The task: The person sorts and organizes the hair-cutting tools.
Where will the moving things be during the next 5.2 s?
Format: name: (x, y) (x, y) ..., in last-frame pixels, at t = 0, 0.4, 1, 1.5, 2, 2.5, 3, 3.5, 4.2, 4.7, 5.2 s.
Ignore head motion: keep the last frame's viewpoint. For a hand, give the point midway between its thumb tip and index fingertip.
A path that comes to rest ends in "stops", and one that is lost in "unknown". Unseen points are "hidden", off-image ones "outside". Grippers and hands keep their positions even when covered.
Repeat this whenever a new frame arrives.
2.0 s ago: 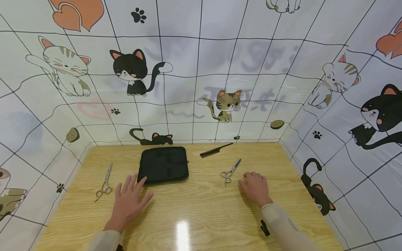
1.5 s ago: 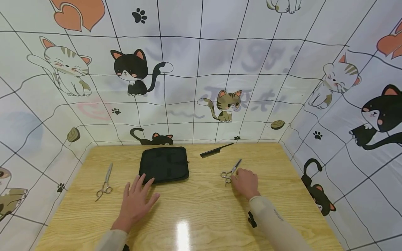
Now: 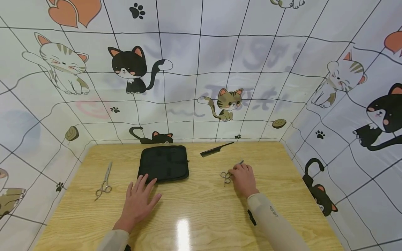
silver hair scissors: (231, 174) (230, 174) (229, 174) (228, 177) (227, 180) (227, 182) (228, 181) (224, 181) (211, 181) (204, 182) (200, 182)
right hand: (232, 175) (231, 175) (231, 175) (230, 177) (231, 181) (230, 184) (230, 185) (227, 182) (213, 182) (207, 182) (203, 183)

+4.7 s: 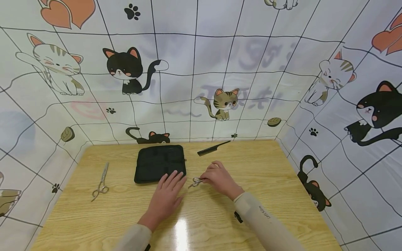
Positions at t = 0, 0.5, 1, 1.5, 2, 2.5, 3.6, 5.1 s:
silver hair scissors: (201, 181) (197, 181) (195, 183) (193, 186) (192, 188) stops
right hand: (204, 181) (200, 182) (196, 184) (195, 186) stops

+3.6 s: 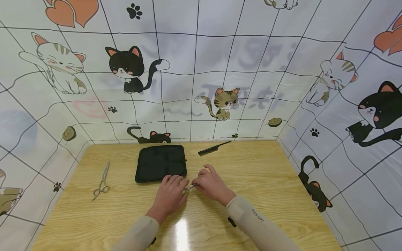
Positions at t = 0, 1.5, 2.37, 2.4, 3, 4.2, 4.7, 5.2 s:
silver hair scissors: (191, 187) (190, 187) (173, 182) (172, 182) (157, 178) (143, 177) (144, 176) (147, 174)
black zippered tool case: (161, 163) (161, 163) (161, 163) (161, 163) (161, 163) (164, 166) (170, 170) (175, 174)
left hand: (190, 187) (188, 188) (172, 185) (171, 185) (157, 180) (142, 181) (143, 180) (146, 177)
right hand: (196, 186) (194, 187) (202, 173) (202, 173) (191, 173) (189, 178) (195, 182) (201, 186)

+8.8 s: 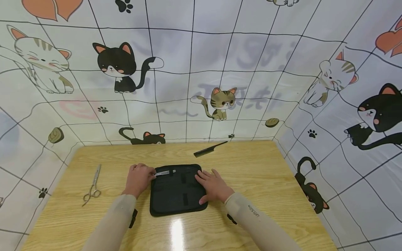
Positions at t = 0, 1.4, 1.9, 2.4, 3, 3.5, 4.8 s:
silver hair scissors: (157, 174) (165, 174) (166, 173) (167, 173) stops
left hand: (158, 176) (165, 175) (166, 175) (168, 174) (169, 173) (171, 173) (167, 173)

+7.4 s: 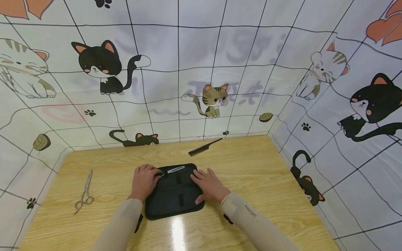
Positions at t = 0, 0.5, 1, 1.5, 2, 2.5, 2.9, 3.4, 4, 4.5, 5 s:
left hand: (163, 175) (165, 174) (166, 174) (167, 173) (166, 173) (166, 173) (160, 173) (153, 174) (141, 176) (121, 180) (96, 183)

